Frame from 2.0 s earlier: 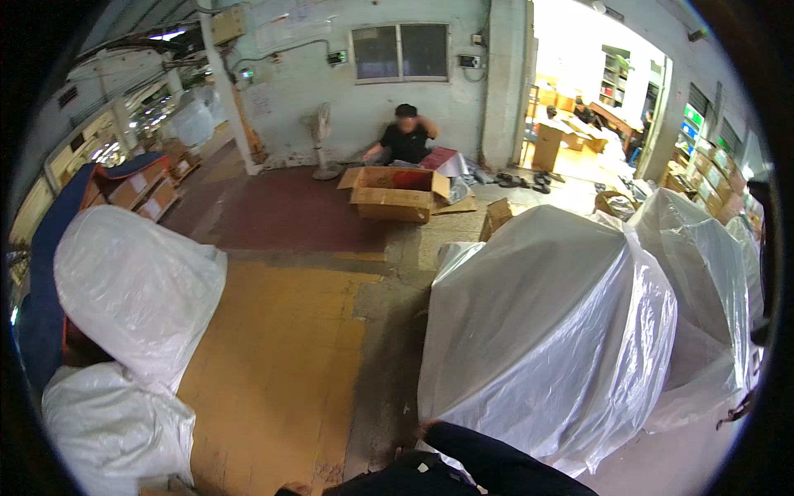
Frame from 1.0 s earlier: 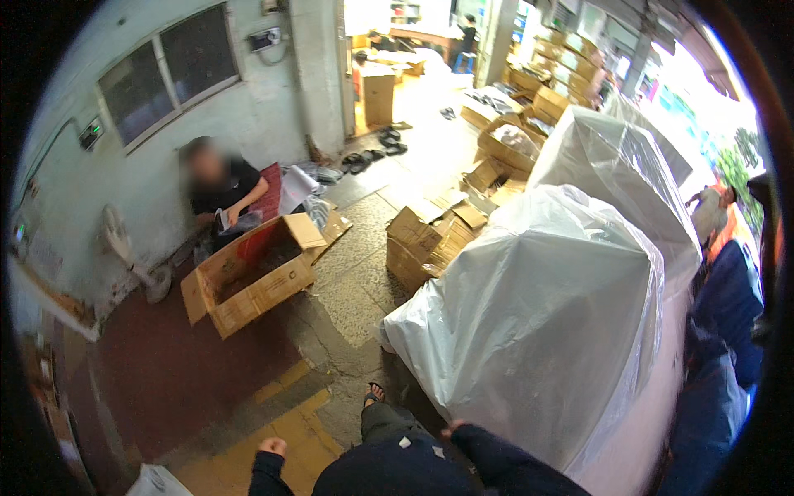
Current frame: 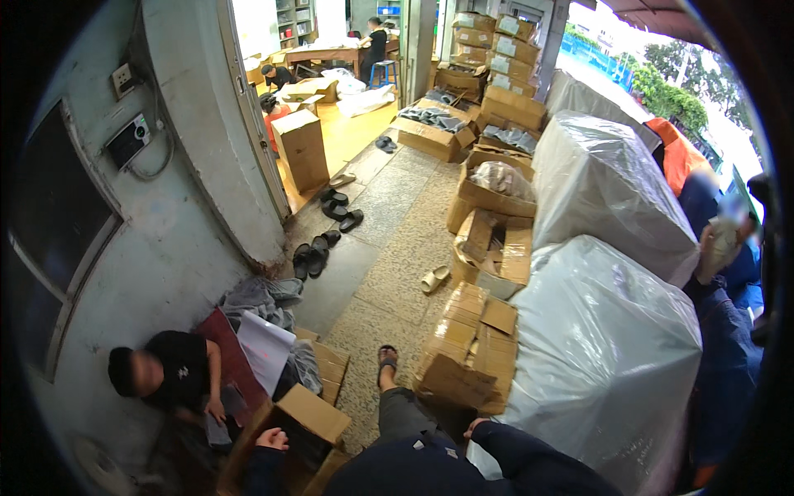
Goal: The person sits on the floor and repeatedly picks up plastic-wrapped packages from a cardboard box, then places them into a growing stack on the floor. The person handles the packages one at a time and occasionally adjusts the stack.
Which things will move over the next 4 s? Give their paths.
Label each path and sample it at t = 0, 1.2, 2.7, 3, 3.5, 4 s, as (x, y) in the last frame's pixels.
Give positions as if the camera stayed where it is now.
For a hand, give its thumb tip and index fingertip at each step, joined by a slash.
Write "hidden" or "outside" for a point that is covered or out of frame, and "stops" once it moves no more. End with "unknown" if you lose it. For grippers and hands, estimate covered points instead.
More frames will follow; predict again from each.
left hand: (280, 431)/(278, 428) (329, 191)/(325, 194) (435, 142)/(431, 151) (449, 143)/(444, 149) (452, 152)/(448, 154) (448, 149)/(446, 150)
right hand: (462, 435)/(467, 433) (429, 241)/(429, 253) (478, 137)/(481, 139) (482, 137)/(482, 139) (478, 139)/(480, 140) (476, 135)/(477, 136)

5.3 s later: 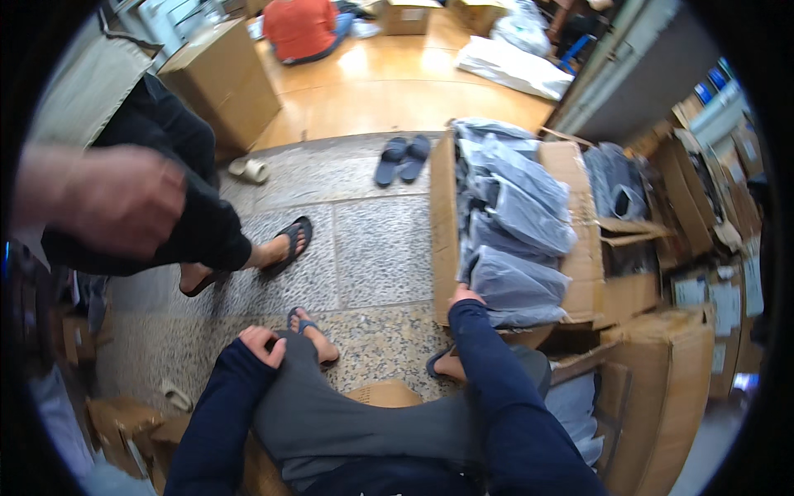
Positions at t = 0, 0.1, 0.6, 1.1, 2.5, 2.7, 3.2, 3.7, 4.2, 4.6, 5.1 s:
plastic-wrapped pair of black sandals: (527, 221) (527, 221) (527, 221) (534, 211) (437, 387) (465, 406) (472, 390) (327, 338) (361, 308) (364, 324) (366, 273)
left hand: (282, 343)/(274, 344) (287, 339)/(279, 340) (477, 268)/(482, 252) (500, 210)/(501, 195) (389, 366)/(405, 346) (422, 385)/(439, 374) (453, 380)/(464, 358) (289, 327)/(312, 306) (354, 302)/(328, 299) (360, 321)/(346, 320) (357, 291)/(351, 278)
right hand: (450, 300)/(465, 292) (459, 307)/(470, 300) (530, 304)/(552, 312) (499, 276)/(535, 300) (492, 364)/(517, 325) (534, 357)/(523, 331) (516, 366)/(528, 333) (467, 417)/(458, 400) (494, 323)/(505, 310) (534, 326)/(544, 318) (530, 322)/(538, 312)

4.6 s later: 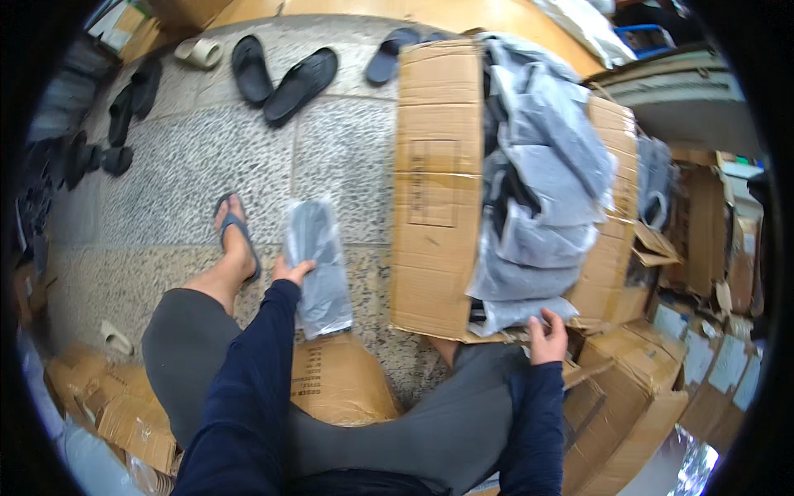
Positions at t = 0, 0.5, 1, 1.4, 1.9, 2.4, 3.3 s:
plastic-wrapped pair of black sandals: (319, 267) (334, 196) stops
plastic-wrapped pair of black sandals: (546, 242) (546, 242) (551, 194) (554, 199) (395, 280) (326, 251) (318, 247)
plastic-wrapped pair of black sandals: (527, 279) (527, 279) (527, 279) (542, 238) (540, 205) (535, 218) (517, 258)
left hand: (314, 260)/(296, 252) (314, 218)/(309, 198) (538, 226)/(551, 162) (530, 194)/(520, 173) (393, 302)/(369, 268) (351, 265)/(328, 246) (322, 269)/(301, 256)
right hand: (532, 320)/(543, 311) (529, 314)/(539, 301) (535, 282)/(533, 289) (546, 237)/(544, 259) (525, 196)/(553, 210) (365, 251)/(404, 200) (455, 312)/(472, 276)

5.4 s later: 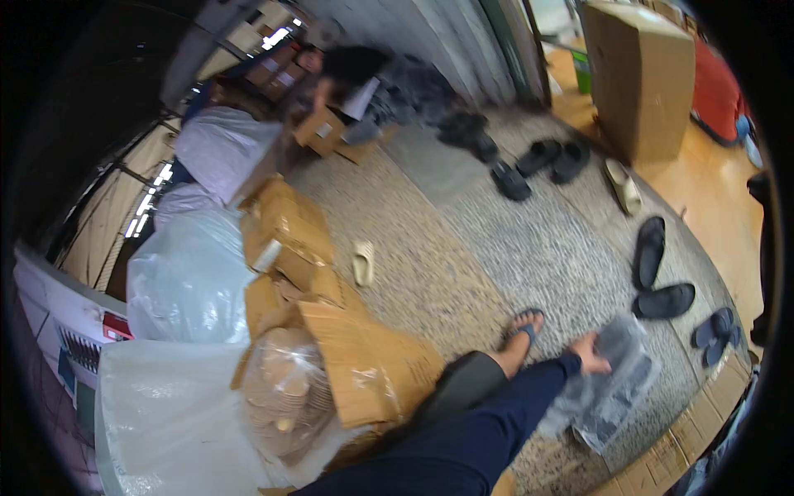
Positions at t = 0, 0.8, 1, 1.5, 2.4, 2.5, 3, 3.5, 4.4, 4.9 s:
plastic-wrapped pair of black sandals: hidden (576, 379) (581, 379) (584, 380) (590, 394) stops
plastic-wrapped pair of black sandals: (595, 372) (573, 347) (574, 340) (574, 340) (563, 357) (561, 357) (573, 358) stops
plastic-wrapped pair of black sandals: hidden hidden hidden hidden hidden hidden hidden hidden (693, 454) (582, 486)
left hand: (601, 371)/(588, 335) (560, 334)/(555, 312) (584, 374)/(587, 352) (586, 401)/(578, 367) (560, 363)/(547, 333) (559, 362)/(549, 333) (598, 458)/(611, 439) unknown

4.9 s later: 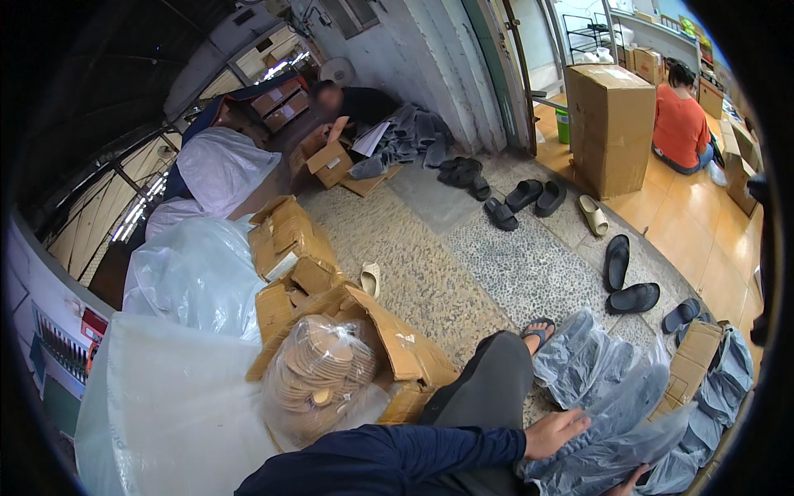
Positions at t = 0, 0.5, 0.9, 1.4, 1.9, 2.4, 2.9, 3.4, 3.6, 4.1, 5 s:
plastic-wrapped pair of black sandals: (602, 415) (621, 432) (614, 450) (601, 387) (600, 338) (611, 327) stops
plastic-wrapped pair of black sandals: (620, 456) (643, 462) (658, 465) (675, 468) (653, 490) hidden hidden (627, 418) (576, 394) (582, 360) (588, 357)
plastic-wrapped pair of black sandals: hidden hidden hidden (697, 434) (697, 434) (697, 434) (697, 434) (697, 434) (697, 434) (697, 434) (723, 424)
left hand: (588, 421)/(585, 422) (580, 464)/(602, 440) (570, 476)/(575, 455) (590, 381)/(592, 379) (592, 339)/(577, 355) (671, 442)/(667, 438) outside/(643, 490) (621, 413)/(622, 415) (572, 405)/(573, 402) (581, 377)/(564, 390) (706, 418)/(723, 399)
right hand: (647, 460)/(630, 450) (627, 465)/(623, 450) (612, 466)/(610, 452) (627, 473)/(652, 466) (659, 489)/outside unknown

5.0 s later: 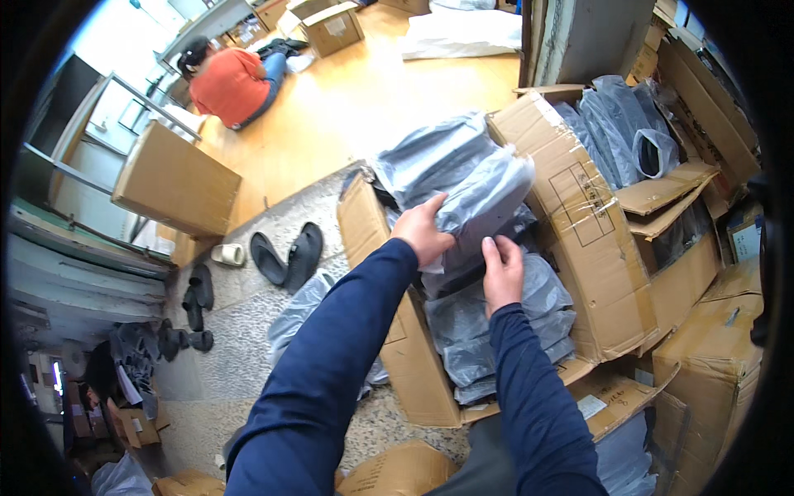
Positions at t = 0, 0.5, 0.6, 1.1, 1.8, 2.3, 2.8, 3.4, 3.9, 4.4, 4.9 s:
plastic-wrapped pair of black sandals: (297, 321) (297, 321) (297, 321) (297, 321) (297, 321) (297, 321) (292, 293) (312, 311) (312, 320) (285, 335) (285, 335)
plastic-wrapped pair of black sandals: (478, 208) (338, 414) (343, 424) (359, 402) (326, 376) (326, 376) (326, 376) (326, 376) (326, 376) (369, 398) (372, 392)
left hand: (445, 245)/(441, 200) (337, 419)/(332, 383) (337, 424)/(346, 400) (359, 407)/(368, 407) (408, 323)/(402, 321) (318, 310)/(309, 297) (287, 307)/(284, 282) (305, 316)/(311, 305) (309, 321)/(301, 304) (317, 409)/(314, 415) (330, 401)/(325, 406)
right hand: (482, 243)/(488, 242) (371, 402)/(363, 375) (390, 393)/(382, 368) (397, 439)/(413, 428) (531, 304)/(562, 293) (536, 273)/(566, 273) (574, 266)/(600, 268) (577, 265)/(598, 268) (572, 263)/(593, 268) (381, 368)/(387, 345) (387, 374)/(404, 364)

